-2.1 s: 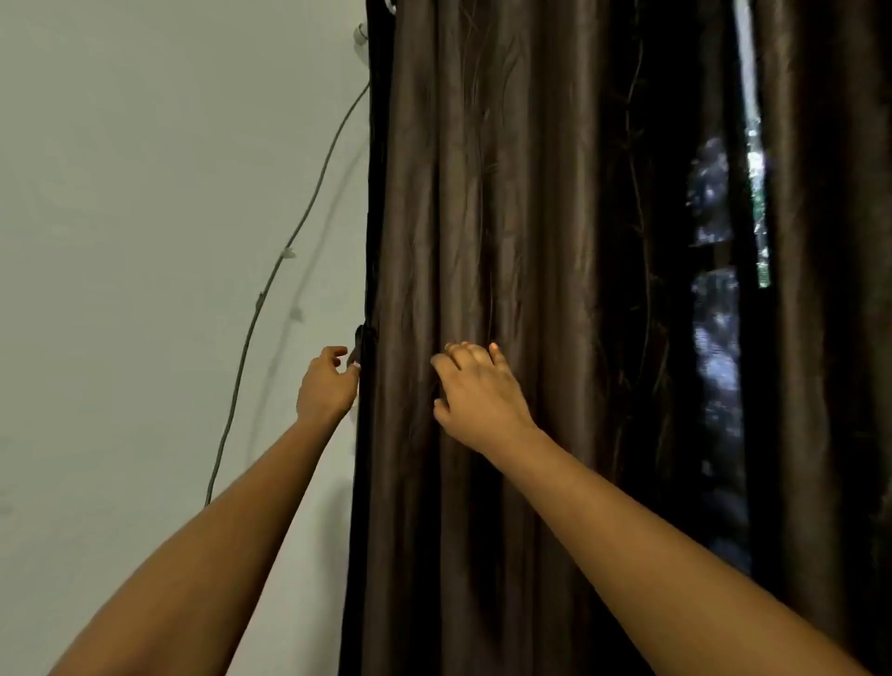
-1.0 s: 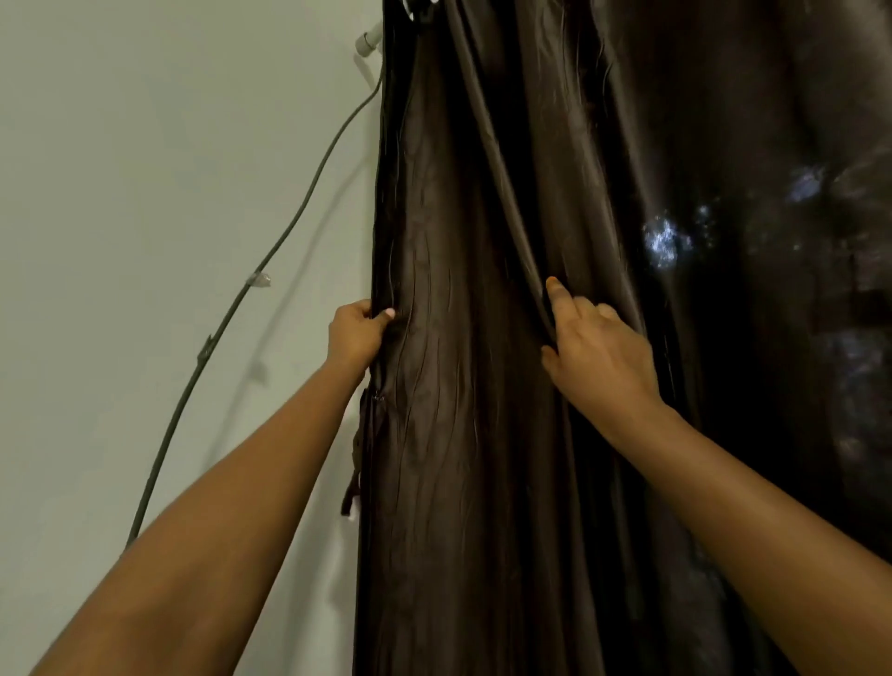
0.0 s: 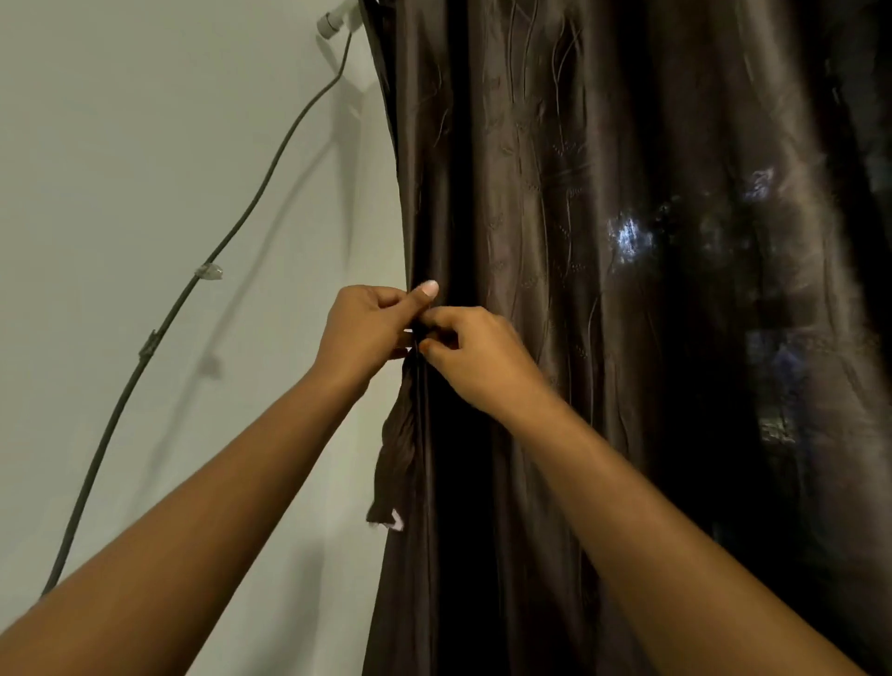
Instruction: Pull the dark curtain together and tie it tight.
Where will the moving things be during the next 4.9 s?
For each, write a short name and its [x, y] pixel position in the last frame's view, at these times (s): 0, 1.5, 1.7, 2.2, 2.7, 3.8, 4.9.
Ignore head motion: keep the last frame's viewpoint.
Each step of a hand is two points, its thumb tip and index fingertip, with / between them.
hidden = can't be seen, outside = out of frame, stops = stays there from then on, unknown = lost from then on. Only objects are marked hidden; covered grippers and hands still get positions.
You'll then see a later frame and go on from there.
dark brown curtain: [509, 334] [526, 222] [556, 193] [531, 204] [561, 189] [467, 253] [466, 277]
left hand: [429, 287]/[430, 314] [441, 140]/[409, 142] [467, 90]/[417, 91] [437, 52]/[454, 48] [433, 20]/[464, 65] [406, 201]/[408, 179] [370, 262]/[367, 250]
right hand: [423, 334]/[409, 317] [558, 56]/outside outside [467, 79]/[458, 55] outside [442, 201]/[476, 116] [391, 276]/[394, 245]

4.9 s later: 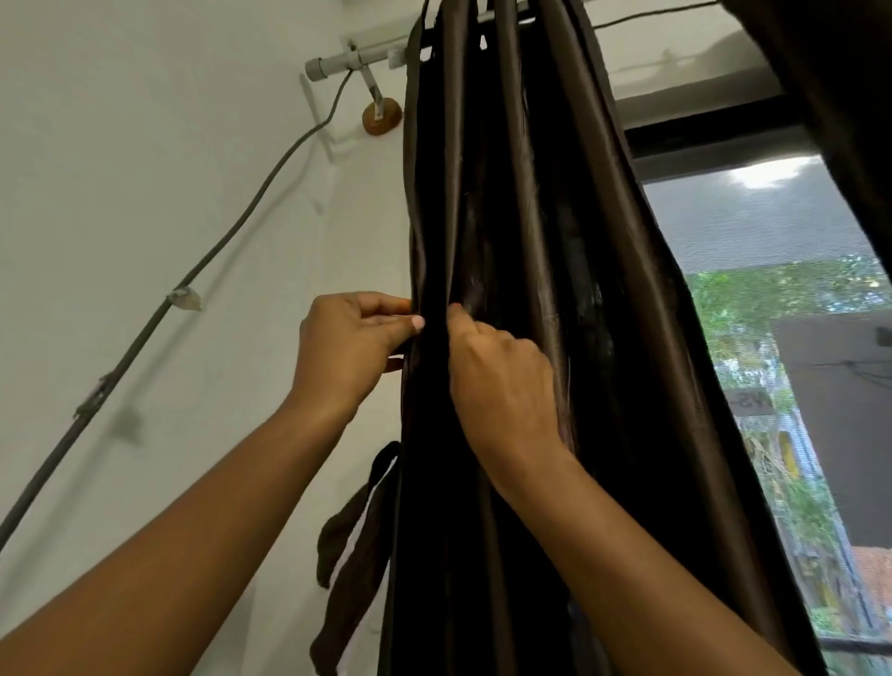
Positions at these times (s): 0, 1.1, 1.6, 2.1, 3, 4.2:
dark brown curtain: [537, 348] [532, 357] [540, 386] [543, 392] [572, 401] [555, 398]
left hand: [418, 318]/[418, 304] [458, 376]/[460, 385] [476, 382]/[475, 397] [503, 388]/[482, 380] [528, 387]/[524, 389] [521, 378]/[516, 396]
right hand: [451, 337]/[452, 304] [497, 396]/[486, 343] [476, 448]/[468, 393] [597, 409]/[600, 376] [667, 412]/[675, 366] [617, 423]/[627, 437]

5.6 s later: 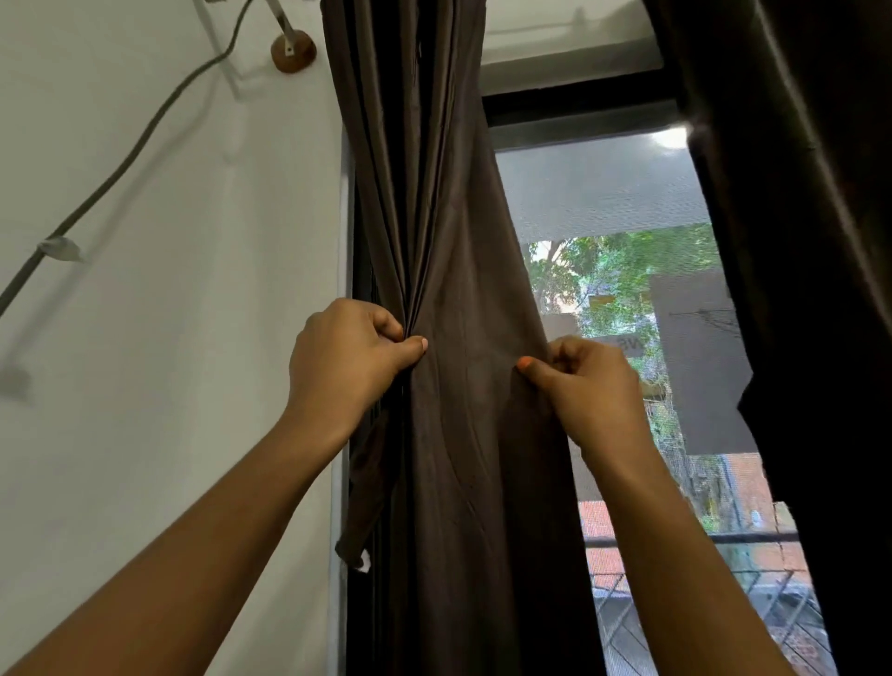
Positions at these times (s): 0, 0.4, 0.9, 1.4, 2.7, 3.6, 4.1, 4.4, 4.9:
dark brown curtain: [460, 342] [427, 337] [418, 340] [416, 347] [393, 347] [408, 346] [405, 346] [401, 349] [399, 356]
left hand: [427, 333]/[408, 345] [423, 316]/[419, 331] [419, 335]/[410, 338] [396, 331]/[382, 336] [387, 333]/[381, 337] [405, 331]/[410, 339] [403, 343]/[390, 338] [392, 338]/[384, 335] [394, 335]/[381, 328]
right hand: [517, 359]/[527, 376] [422, 369]/[409, 358] [412, 371]/[402, 365] [450, 393]/[458, 398] [410, 369]/[403, 385] [405, 378]/[399, 364] [414, 372]/[410, 362] [423, 397]/[385, 409] [422, 392]/[405, 377]

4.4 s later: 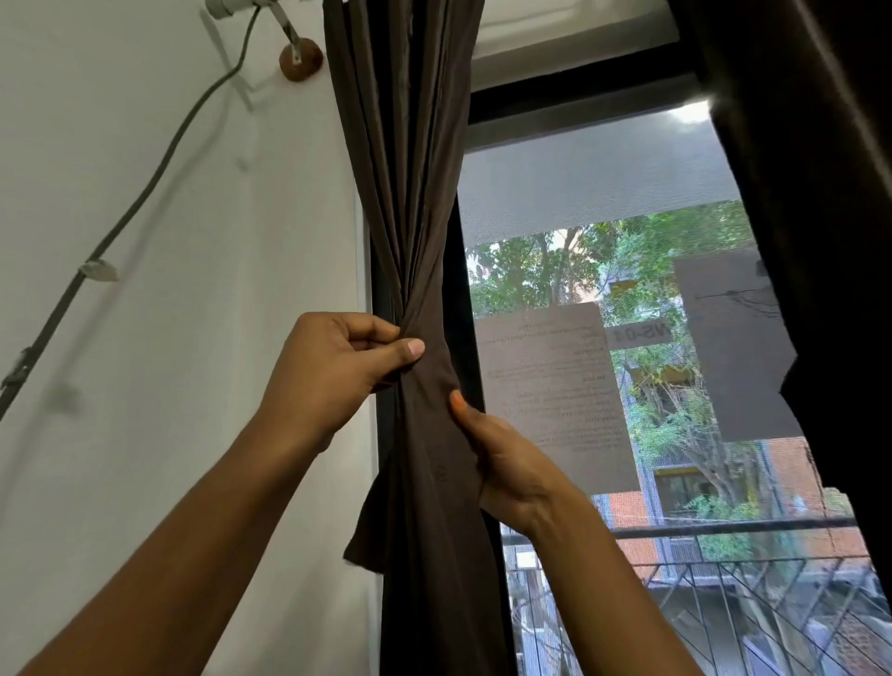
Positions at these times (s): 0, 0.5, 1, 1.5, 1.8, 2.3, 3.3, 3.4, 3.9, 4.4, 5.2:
dark brown curtain: [425, 348] [423, 356] [403, 361] [422, 354] [418, 360] [439, 367] [437, 376] [436, 374] [438, 368] [448, 369] [442, 360]
brown fabric tie-back strap: [368, 523] [368, 523] [342, 534] [484, 411] [475, 429] [475, 429] [420, 397] [420, 389] [429, 389] [436, 377] hidden
left hand: [415, 338]/[407, 336] [418, 336]/[404, 329] [395, 321]/[385, 322] [411, 333]/[395, 329] [410, 334]/[393, 329] [452, 349]/[429, 356] [377, 426]/[380, 416] [365, 403]/[364, 397] [399, 386]/[393, 361] [415, 348]/[430, 357] [455, 357]/[448, 343]
right hand: [449, 395]/[412, 409] [448, 390]/[430, 377] [384, 452]/[380, 441] [469, 391]/[475, 390] [519, 359]/[504, 356] [415, 402]/[436, 387] [458, 384]/[455, 390] [455, 383]/[453, 389] [454, 385]/[450, 388] [455, 381]/[470, 398] [467, 345]/[440, 341]

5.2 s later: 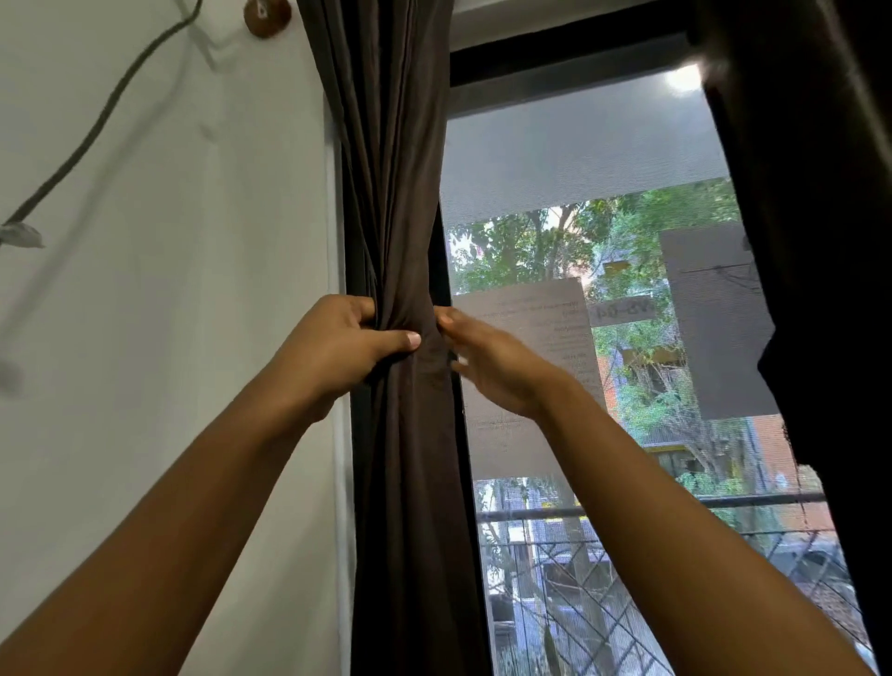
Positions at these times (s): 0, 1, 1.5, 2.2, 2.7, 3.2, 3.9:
dark brown curtain: [407, 334] [415, 337] [402, 338] [407, 341] [428, 324] [433, 323] [429, 308]
brown fabric tie-back strap: hidden [466, 341] [390, 320] [366, 357] [448, 304] [455, 296] [421, 298]
left hand: [419, 331]/[414, 317] [419, 323]/[416, 296] [384, 328]/[390, 315] [320, 316]/[334, 337] [460, 323]/[464, 281] [478, 319]/[476, 305] [430, 276]/[427, 281]
right hand: [436, 319]/[410, 316] [491, 326]/[480, 325] [410, 315]/[399, 314] [425, 325]/[405, 322] [479, 337]/[475, 333] [471, 293]/[473, 285] [435, 310]/[432, 305]

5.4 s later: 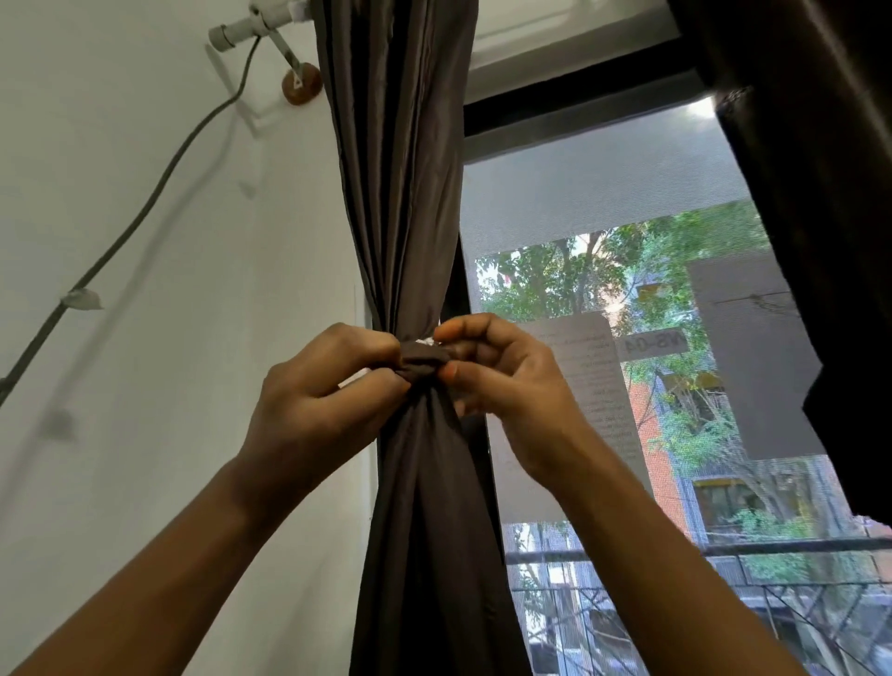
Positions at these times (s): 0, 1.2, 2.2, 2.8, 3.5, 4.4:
dark brown curtain: [421, 342] outside stops
dark brown curtain: [822, 223] [822, 223] [822, 223] outside outside outside
brown fabric tie-back strap: [422, 358] [437, 387] [546, 403] hidden hidden hidden
left hand: [411, 368]/[403, 365] [407, 400]/[397, 395] [854, 169]/[824, 131] outside outside outside
right hand: [438, 368]/[435, 334] [481, 343]/[480, 342] outside outside outside/[863, 0] outside

